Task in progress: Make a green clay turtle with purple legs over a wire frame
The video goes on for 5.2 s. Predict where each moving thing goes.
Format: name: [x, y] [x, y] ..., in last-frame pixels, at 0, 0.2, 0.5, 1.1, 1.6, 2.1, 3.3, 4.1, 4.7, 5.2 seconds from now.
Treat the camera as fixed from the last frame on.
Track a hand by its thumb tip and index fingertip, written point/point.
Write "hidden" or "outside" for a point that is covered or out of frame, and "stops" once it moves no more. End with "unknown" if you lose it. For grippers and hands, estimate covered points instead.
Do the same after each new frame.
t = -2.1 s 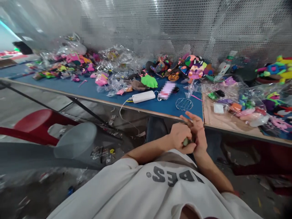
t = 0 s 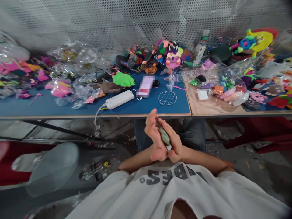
olive green clay lump: [164, 136] [175, 141] [186, 140] [171, 141] [149, 100] hidden hidden hidden hidden hidden
black earbud case: [156, 83] [156, 83] [156, 83] [156, 83] [156, 83] [157, 80] [156, 94] [165, 100] [164, 103] [164, 103]
right hand: [170, 158]/[164, 126] [178, 155]/[175, 122] [171, 135]/[194, 103] [169, 168]/[167, 136] [164, 113]/[155, 101] [157, 83]/[157, 78] [162, 83]/[170, 81] [170, 85]/[166, 84] unknown

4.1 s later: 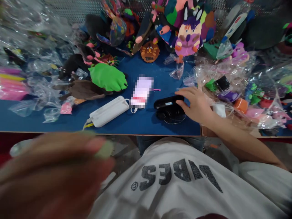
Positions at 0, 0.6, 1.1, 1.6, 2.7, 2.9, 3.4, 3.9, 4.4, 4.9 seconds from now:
olive green clay lump: hidden hidden hidden [146, 125] hidden hidden hidden hidden [174, 118] [209, 121]
black earbud case: [170, 107] [168, 108] [168, 108] [168, 108] [168, 92] [168, 91] [164, 82] [159, 81] [163, 83] [163, 83]
smartphone with lit screen: [142, 92] [142, 92] [142, 92] [142, 92] [144, 91] [144, 91] [142, 88] [144, 90] [142, 89] [150, 85]

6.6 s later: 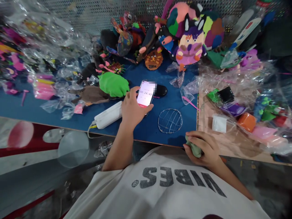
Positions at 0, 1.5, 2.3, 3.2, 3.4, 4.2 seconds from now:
left hand: [150, 106]/[140, 89] [149, 106]/[140, 87] [149, 105]/[138, 87] [149, 104]/[143, 91] [150, 104]/[145, 92] [150, 105]/[141, 90]

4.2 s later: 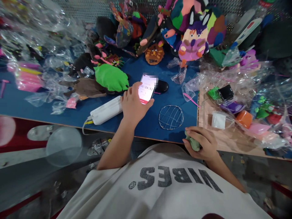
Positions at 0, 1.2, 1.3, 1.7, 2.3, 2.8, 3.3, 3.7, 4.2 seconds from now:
olive green clay lump: [193, 142] [193, 142] [193, 142] [194, 143] [195, 142] [167, 165] [162, 147] [188, 140] [180, 142]
left hand: [150, 101]/[142, 85] [151, 98]/[141, 78] [152, 98]/[142, 78] [152, 98]/[146, 78] [141, 94]/[137, 83] [159, 101]/[161, 95] [167, 108]/[166, 102] [151, 100]/[137, 84] [152, 99]/[142, 86]
right hand: [185, 139]/[187, 134] [185, 138]/[186, 134] [184, 138]/[186, 133] [184, 139]/[186, 134] [182, 148]/[190, 133] [143, 169]/[152, 172] [149, 158]/[156, 155] [178, 139]/[182, 136] [171, 143]/[173, 140]

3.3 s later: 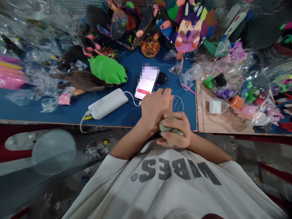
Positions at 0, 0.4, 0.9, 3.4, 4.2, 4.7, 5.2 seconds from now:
olive green clay lump: [171, 129] [193, 121] [184, 126] hidden [169, 115] [172, 113] [171, 121]
left hand: [169, 95]/[167, 91] [152, 91]/[136, 75] [152, 91]/[141, 77] unknown
right hand: [158, 141]/[166, 136] [183, 122]/[188, 118] [175, 128]/[178, 125] [165, 126]/[182, 93] [173, 118]/[174, 108] [185, 109]/[187, 105] [168, 131]/[165, 128]

